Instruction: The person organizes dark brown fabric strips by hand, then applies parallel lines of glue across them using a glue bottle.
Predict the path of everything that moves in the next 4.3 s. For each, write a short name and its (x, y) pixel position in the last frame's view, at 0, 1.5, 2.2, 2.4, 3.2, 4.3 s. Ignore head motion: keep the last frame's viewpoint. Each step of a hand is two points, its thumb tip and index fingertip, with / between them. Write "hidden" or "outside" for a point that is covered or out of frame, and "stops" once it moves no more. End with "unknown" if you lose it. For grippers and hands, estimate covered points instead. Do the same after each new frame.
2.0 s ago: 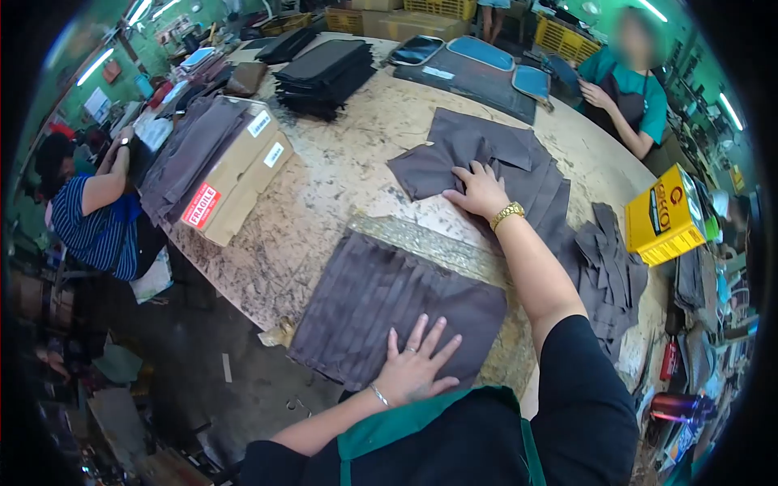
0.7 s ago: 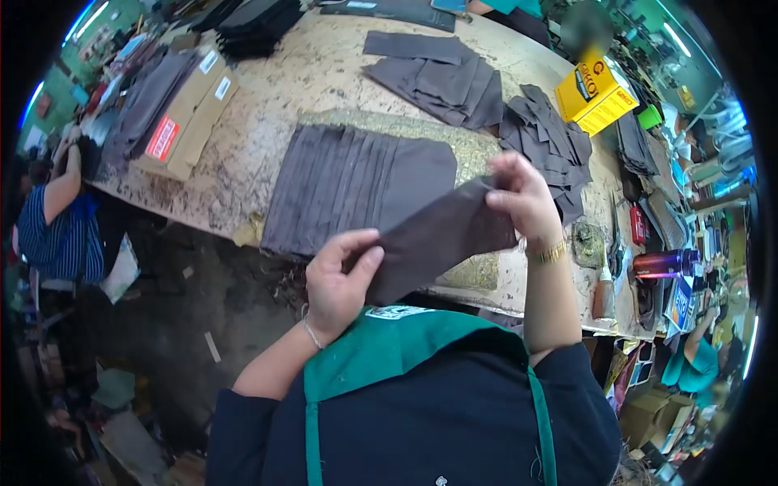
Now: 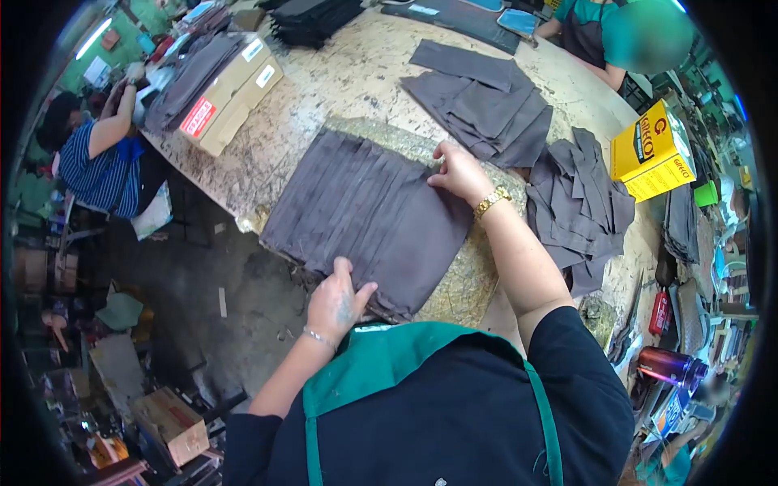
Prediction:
dark brown fabric strip: hidden hidden (483, 93) (505, 157) (440, 261) (422, 305)
left hand: (376, 288)/(351, 273) (387, 282)/(373, 273) (368, 228)/(346, 191) (461, 169)/(434, 82) (391, 306)/(378, 287) (491, 265)/(469, 152)
right hand: (433, 182)/(439, 158) (441, 191)/(446, 171) (499, 62)/(500, 60) (539, 126)/(523, 110) (458, 198)/(473, 191) (607, 201)/(626, 186)

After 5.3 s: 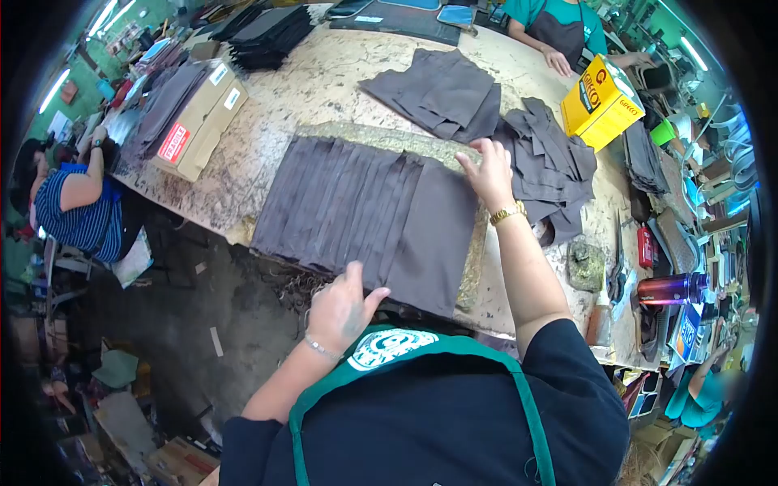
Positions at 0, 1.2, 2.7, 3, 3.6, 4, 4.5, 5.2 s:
dark brown fabric strip: (434, 237) (439, 222) hidden hidden hidden hidden hidden hidden
dark brown fabric strip: hidden (502, 233) (453, 224) (453, 224) (453, 224) hidden hidden hidden
dark brown fabric strip: hidden hidden (452, 78) (458, 34) (519, 262) (457, 247) (461, 235) (450, 242)
left hand: (383, 291)/(359, 271) (460, 280)/(460, 269) (453, 283)/(449, 236) (452, 269)/(442, 217) (509, 264)/(523, 238) (429, 275)/(416, 225) (449, 295)/(460, 254) (395, 208)/(427, 198)
right hand: (461, 156)/(475, 148) (522, 147)/(519, 145) (445, 112)/(438, 105) (494, 41)/(490, 28) (543, 277)/(567, 225) (473, 216)/(506, 187) (472, 191)/(491, 161) (478, 107)/(468, 96)

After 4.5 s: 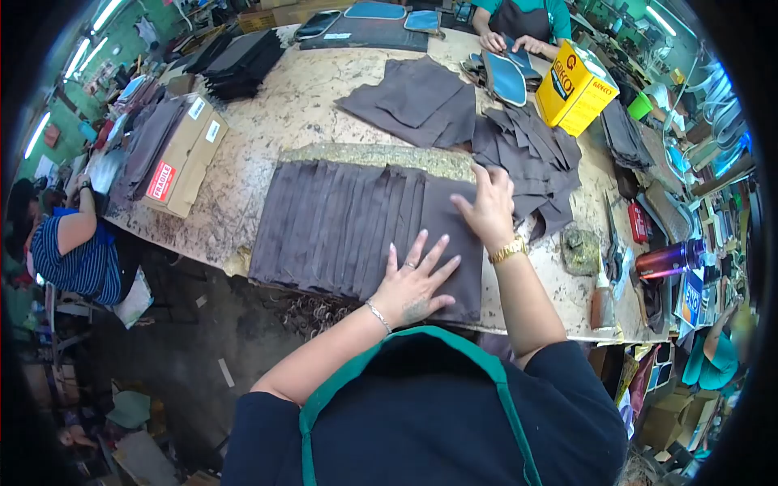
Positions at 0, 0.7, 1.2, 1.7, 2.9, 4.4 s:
dark brown fabric strip: (452, 241) (439, 250) stops
dark brown fabric strip: hidden (416, 71) (509, 271) (504, 272) (463, 253) (477, 226)
glue squeeze bottle: (602, 305) (602, 305) (602, 305) (602, 305) (602, 305) (592, 335)
left hand: (448, 300)/(454, 259) (384, 224)/(414, 209) (494, 291)/(505, 259) (470, 318)/(487, 266) (427, 230)/(428, 212) (574, 273)/(583, 222)
right hand: (458, 195)/(473, 163) (452, 113)/(441, 104) (518, 264)/(538, 219) (536, 246)/(499, 220) (447, 274)/(456, 236) (603, 342)/(594, 330)

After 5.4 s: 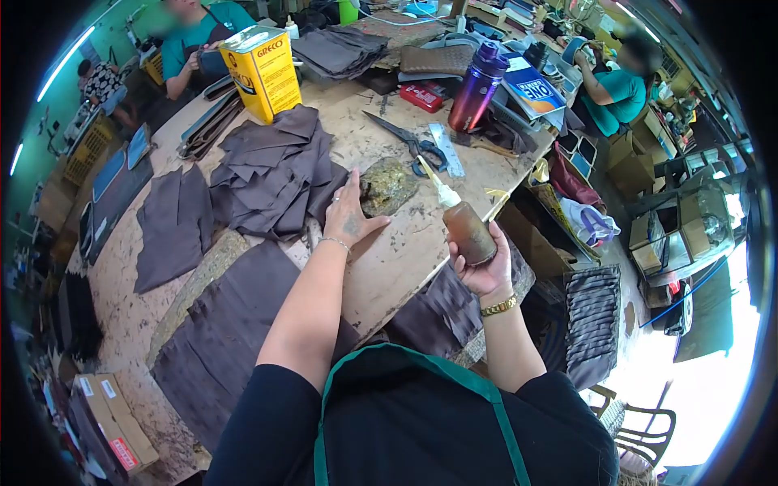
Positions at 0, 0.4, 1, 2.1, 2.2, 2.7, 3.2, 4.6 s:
glue squeeze bottle: (466, 230) (425, 204) (423, 244) (460, 269) (493, 263) (391, 303) (335, 308) (261, 239)
left hand: (387, 223)/(353, 170) (386, 220)/(352, 168) (384, 215)/(345, 171) (372, 239)/(346, 183) (365, 235)/(347, 182) (255, 440)/(258, 439) (260, 429)/(264, 423) (313, 416)/(295, 399)
right hand: (493, 222)/(458, 224) (432, 206)/(437, 189) (427, 263)/(436, 228) (479, 268)/(475, 251) (522, 264)/(495, 248) (428, 284)/(389, 278) (366, 277)/(333, 282) (277, 232)/(267, 198)

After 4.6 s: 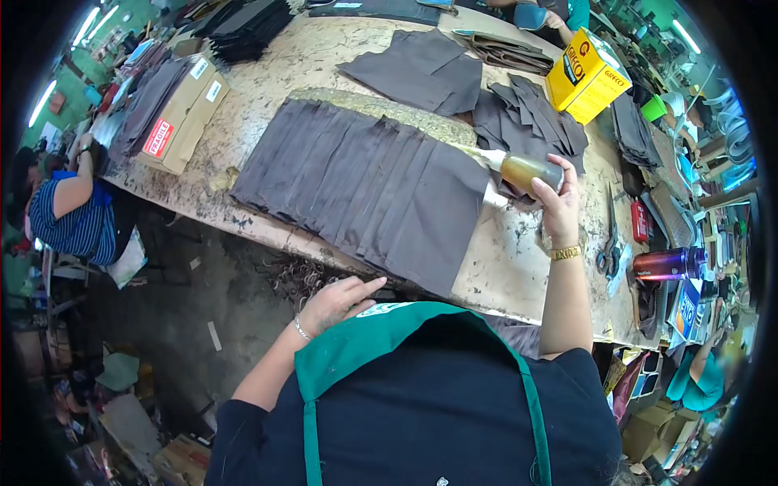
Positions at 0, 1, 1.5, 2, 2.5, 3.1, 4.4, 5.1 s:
glue squeeze bottle: (525, 173) (508, 157) (505, 163) (493, 184) (484, 213) (469, 255) (496, 152) (480, 176)
left hand: (373, 305)/(383, 279) (371, 299)/(380, 277) (371, 300)/(379, 277) (371, 300)/(380, 277) (369, 301)/(380, 277) (368, 307)/(381, 276) (220, 192)/(200, 182) (219, 193)/(201, 183)
right hand: (534, 182)/(549, 157) (519, 149)/(528, 143) (514, 156)/(523, 147) (502, 179)/(511, 166) (493, 213)/(501, 196) (480, 255)/(488, 231) (504, 149)/(515, 140) (487, 174)/(498, 157)

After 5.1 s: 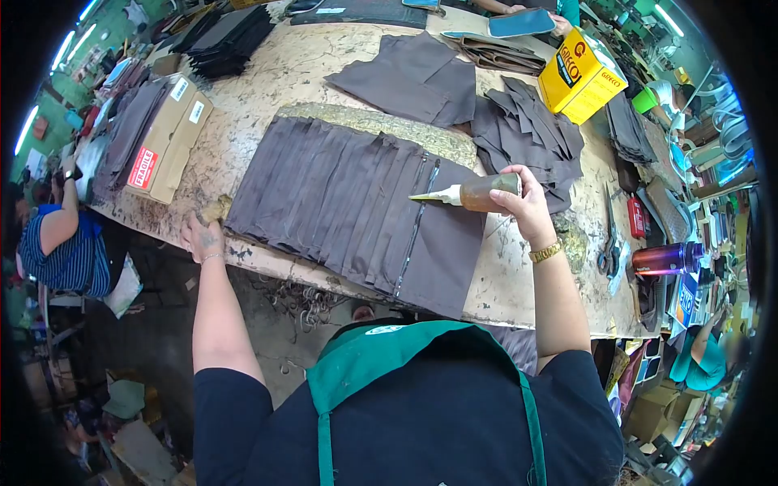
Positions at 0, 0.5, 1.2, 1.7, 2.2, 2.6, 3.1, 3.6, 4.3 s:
dark brown fabric strip: (402, 221) (402, 221) (402, 221) (402, 221) (395, 235) stops
glue squeeze bottle: (486, 194) (477, 224) (457, 274) (491, 248) (535, 237) (620, 261) (611, 292) (604, 289) (604, 289)
left hand: (213, 221)/(192, 211) (213, 219)/(192, 209) (214, 217)/(194, 209) (206, 239)/(196, 239) (381, 331)/(391, 311) (385, 330)/(394, 312) (386, 329)/(396, 315) (385, 333)/(395, 315) (397, 333)/(404, 320)
right hand: (494, 193)/(503, 173) (485, 222)/(493, 200) (467, 278)/(475, 247) (512, 245)/(506, 228) (557, 236)/(522, 227) (628, 284)/(611, 243) (598, 284)/(610, 285) (586, 296)/(603, 304) (462, 191)/(467, 185)

